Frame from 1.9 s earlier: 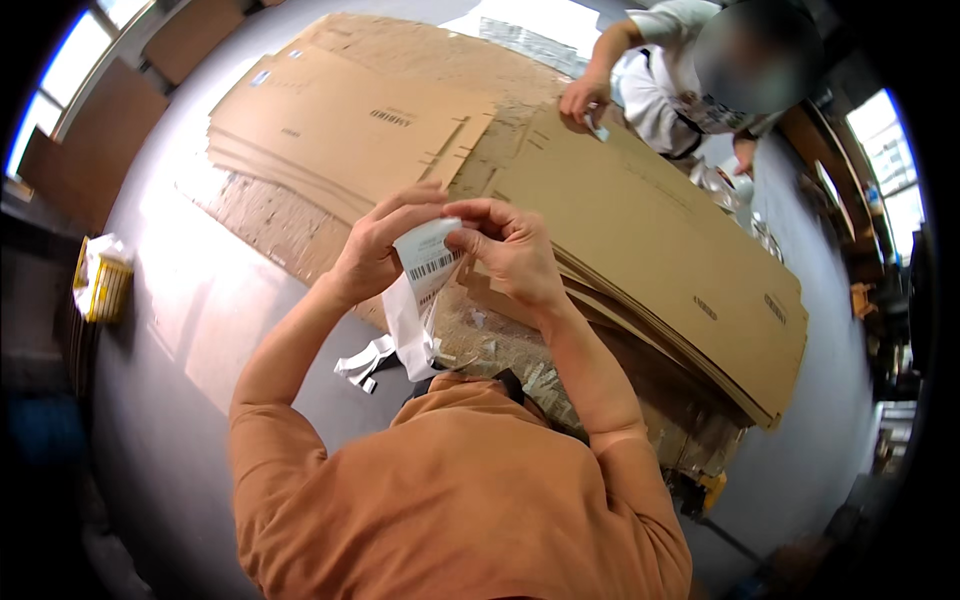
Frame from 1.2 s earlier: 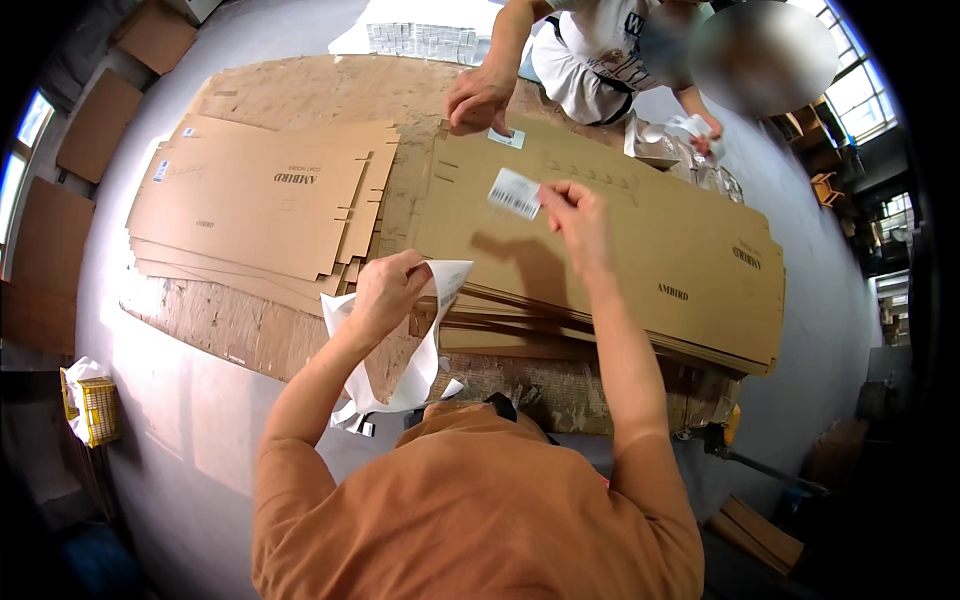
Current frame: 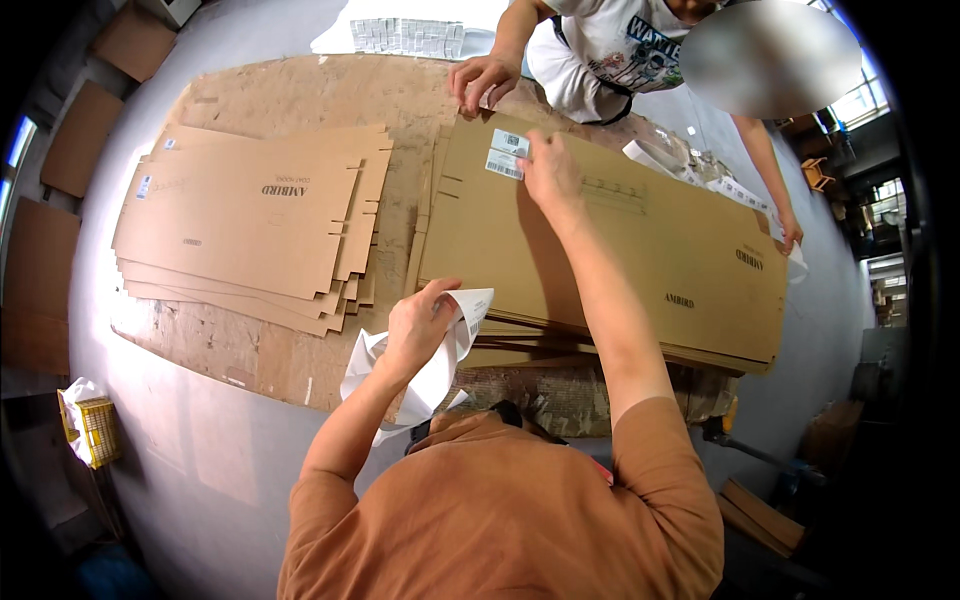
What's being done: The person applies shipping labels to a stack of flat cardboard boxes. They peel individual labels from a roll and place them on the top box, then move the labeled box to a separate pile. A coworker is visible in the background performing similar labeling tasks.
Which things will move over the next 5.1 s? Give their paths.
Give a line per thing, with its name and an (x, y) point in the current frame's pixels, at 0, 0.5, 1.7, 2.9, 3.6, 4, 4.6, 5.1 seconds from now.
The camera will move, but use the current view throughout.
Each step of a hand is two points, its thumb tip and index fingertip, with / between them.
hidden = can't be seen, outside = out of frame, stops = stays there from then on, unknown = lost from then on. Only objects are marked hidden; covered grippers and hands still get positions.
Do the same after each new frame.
white barcode label strip: (447, 351) (380, 403) (464, 335) (475, 327) (479, 330) (504, 362) (533, 343) (579, 347)
flat AMBIRD cardboard box: hidden hidden (606, 249) (606, 249) (606, 249) (644, 264) (630, 261) (664, 272)
white barcode label: (506, 163) (160, 203) stops
white barcode label: hidden (383, 365) (524, 168) (498, 166) (505, 170) (506, 169) (495, 167) (517, 166)
left hand: (450, 301)/(453, 284) (355, 349)/(363, 337) (461, 288)/(457, 269) (467, 291)/(461, 278) (467, 292)/(463, 278) (501, 318)/(516, 309) (532, 304)/(535, 292) (576, 299)/(591, 299)
right hand: (524, 163)/(529, 147) (410, 366)/(387, 321) (541, 164)/(536, 166) (512, 158)/(509, 162) (532, 201)/(538, 178) (745, 308)/(756, 312) (787, 317)/(789, 327) (832, 364)/(829, 352)

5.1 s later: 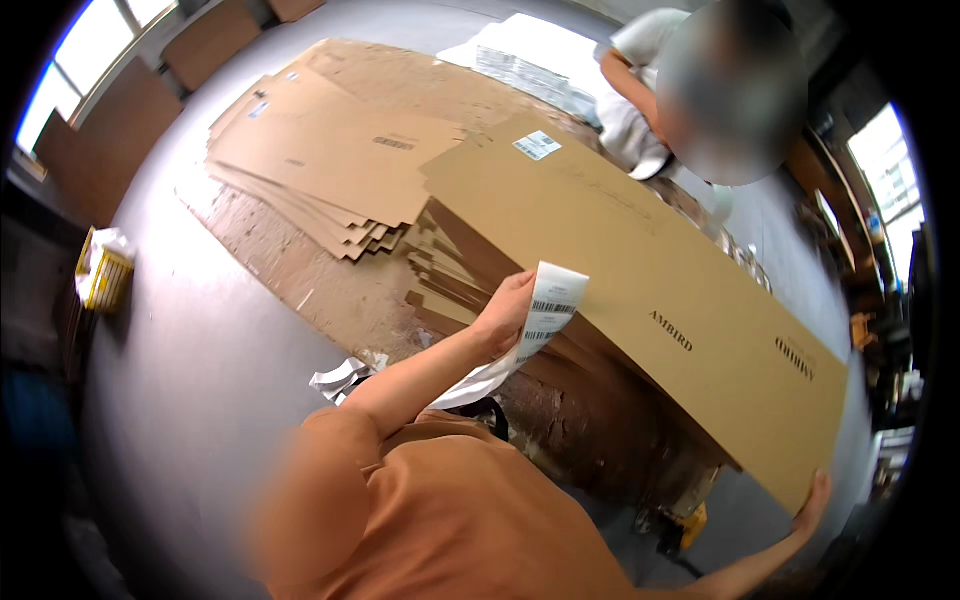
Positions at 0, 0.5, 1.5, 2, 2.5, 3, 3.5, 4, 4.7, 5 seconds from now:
white barcode label strip: (540, 322) (285, 285) (390, 274) (448, 267) (455, 274) (456, 274) (416, 262) (343, 307) (401, 285) (405, 259)
flat AMBIRD cardboard box: (645, 285) (382, 114) (312, 143) stops
white barcode label: (531, 148) (366, 117) (232, 117) stops
white barcode label: hidden hidden (441, 247) (527, 246) (546, 204) (544, 203) (264, 103) stops
white barcode label: hidden hidden hidden hidden hidden hidden hidden (350, 275) (475, 255) (597, 267)
left hand: (549, 272)/(565, 281) (259, 253)/(260, 227) (406, 227)/(397, 221) (450, 228)/(448, 226) (459, 236)/(454, 234) (463, 237)/(451, 236) (406, 228)/(397, 228) (352, 264)/(350, 238) (380, 240)/(384, 230) (390, 221)/(394, 214)
right hand: (819, 473)/(818, 462) (533, 200)/(547, 195) (422, 238)/(428, 224) (542, 220)/(539, 218) (551, 178)/(552, 184) (550, 178)/(557, 175) (478, 216)/(487, 190) (370, 272)/(365, 249) (505, 265)/(507, 258) (626, 276)/(623, 272)

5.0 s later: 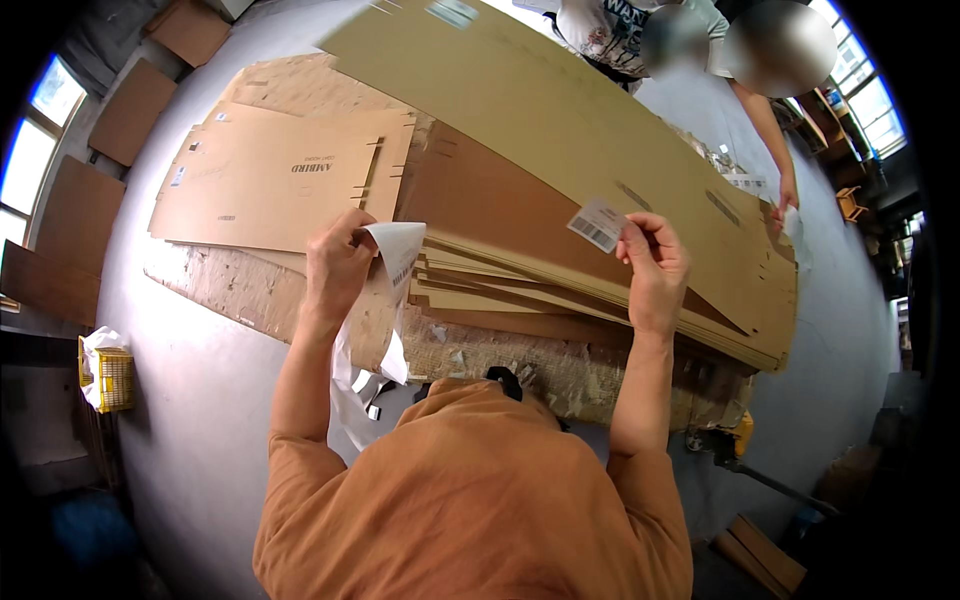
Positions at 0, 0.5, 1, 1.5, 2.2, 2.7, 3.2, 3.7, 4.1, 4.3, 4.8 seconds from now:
white barcode label strip: (399, 270) (449, 293) (461, 296) (467, 302) (474, 291) (451, 288) (463, 280) (525, 324) (531, 306) (493, 284) (274, 339)
flat AMBIRD cardboard box: hidden (581, 209) (581, 209) (581, 209) (581, 209) (637, 238) (619, 230) (625, 227) (627, 233) (585, 223) (298, 136)
white barcode label: (597, 225) (602, 166) (563, 139) (489, 141) (487, 143) (480, 136) (474, 135) (480, 136) (471, 137) (425, 124) (301, 136)
left hand: (371, 236)/(373, 228) (439, 258)/(445, 249) (461, 266)/(465, 256) (470, 263)/(473, 254) (473, 256)/(474, 251) (459, 245)/(456, 236) (463, 244)/(460, 236) (538, 280)/(545, 286) (528, 254)/(549, 260) (480, 239)/(499, 249) (241, 304)/(237, 292)
right hand: (628, 227)/(624, 223) (623, 168)/(620, 168) (580, 140)/(578, 142) (502, 135)/(503, 140) (525, 135)/(540, 127) (751, 322)/(767, 325) (775, 327)/(785, 335) (815, 314)/(813, 334) (836, 332)/(831, 344) (804, 360)/(801, 347) (454, 170)/(469, 161)

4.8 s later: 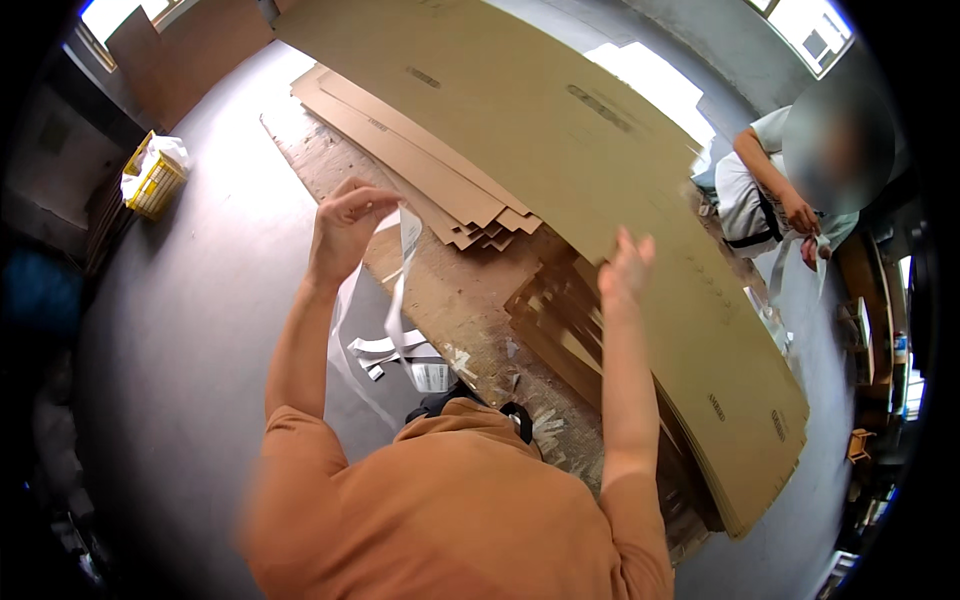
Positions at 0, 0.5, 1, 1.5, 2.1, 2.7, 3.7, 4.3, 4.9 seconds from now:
white barcode label strip: (405, 262) (354, 298) (394, 214) (477, 324) (535, 301) (538, 304) (541, 304) (553, 345) (569, 321)
flat AMBIRD cardboard box: (502, 105) (442, 131) stops
white barcode label: (507, 107) (424, 73) (371, 58) (371, 58) (371, 58) (371, 58) (371, 58) (371, 58) hidden
white barcode label: hidden hidden hidden (481, 289) (514, 292) (638, 248) (410, 46) stops
white barcode label: hidden hidden hidden hidden hidden hidden (570, 276) (585, 319) (674, 292)
left hand: (396, 209)/(400, 196) (345, 218)/(333, 224) (414, 170)/(416, 159) (462, 278)/(530, 267) (555, 273)/(551, 268) (561, 274)/(584, 277) (575, 270)/(580, 265) (594, 300)/(598, 285) (595, 278)/(598, 278)
right hand: (624, 229)/(633, 229) (480, 217)/(498, 199) (414, 266)/(421, 258) (502, 289)/(491, 281) (582, 282)/(585, 273) (669, 233)/(666, 235) (603, 283)/(614, 256) (608, 328)/(610, 318) (692, 302)/(688, 298)

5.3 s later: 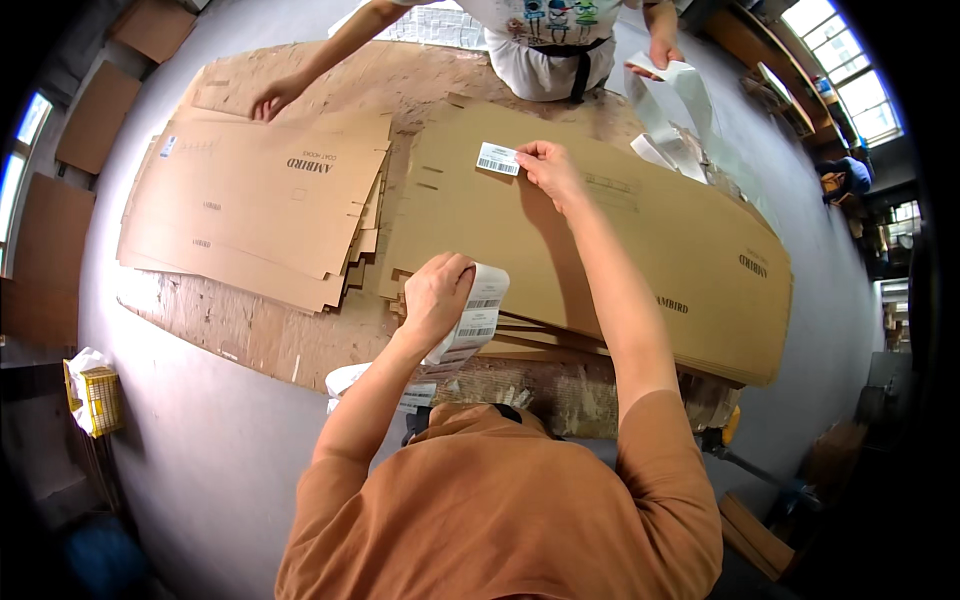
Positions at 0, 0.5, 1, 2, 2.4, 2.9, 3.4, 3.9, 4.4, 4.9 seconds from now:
white barcode label strip: (473, 322) (477, 318) (453, 338) (439, 334) (502, 375) (497, 348) (287, 418) (335, 414) (451, 346) (449, 335)
flat AMBIRD cardboard box: (597, 240) (597, 240) (628, 253) (666, 262) (647, 259) (615, 259) (265, 173) (232, 204) stops
white barcode label: (499, 159) (495, 160) (453, 149) (448, 148) (495, 164) (432, 143) (161, 153) (149, 175) stops
white barcode label: hidden hidden hidden hidden hidden hidden hidden (323, 366) (498, 260) (494, 157)
left hand: (471, 270)/(469, 267) (472, 270)/(471, 267) (451, 268)/(450, 264) (438, 252)/(439, 249) (523, 317)/(538, 311) (489, 280)/(498, 272) (242, 378)/(241, 365) (319, 352)/(311, 354) (448, 281)/(440, 274) (451, 273)/(443, 273)
right hand: (517, 154)/(515, 154) (506, 154)/(517, 151) (702, 290)/(712, 288) (787, 334)/(787, 344) (822, 336)/(817, 334) (804, 372)/(801, 363) (411, 224)/(417, 209) (349, 347)/(337, 317) (525, 237)/(525, 234) (510, 152)/(512, 154)

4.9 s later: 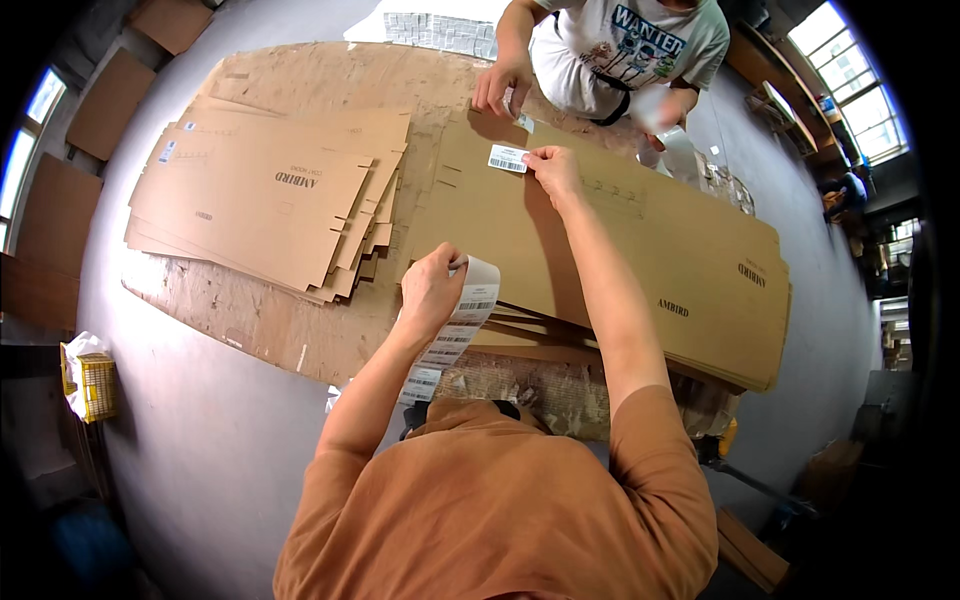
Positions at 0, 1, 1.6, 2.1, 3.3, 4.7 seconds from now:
white barcode label strip: (459, 324) (438, 328) (442, 328) (534, 334) (361, 378) (469, 321)
flat AMBIRD cardboard box: (603, 240) (651, 265) (628, 257) (644, 271) (251, 182) (251, 182)
white barcode label: (509, 157) (455, 145) (472, 142) (499, 143) (183, 123) (183, 123)
white barcode label: hidden hidden hidden hidden (370, 324) (504, 163)
left hand: (464, 263)/(456, 264) (436, 253)/(434, 248) (444, 252)/(433, 247) (535, 280)/(546, 284) (351, 311)/(351, 298) (474, 270)/(475, 266)
right hand: (522, 155)/(524, 158) (756, 347)/(768, 357) (789, 339)/(792, 349) (830, 394)/(826, 388) (390, 324)/(384, 296) (518, 157)/(520, 161)

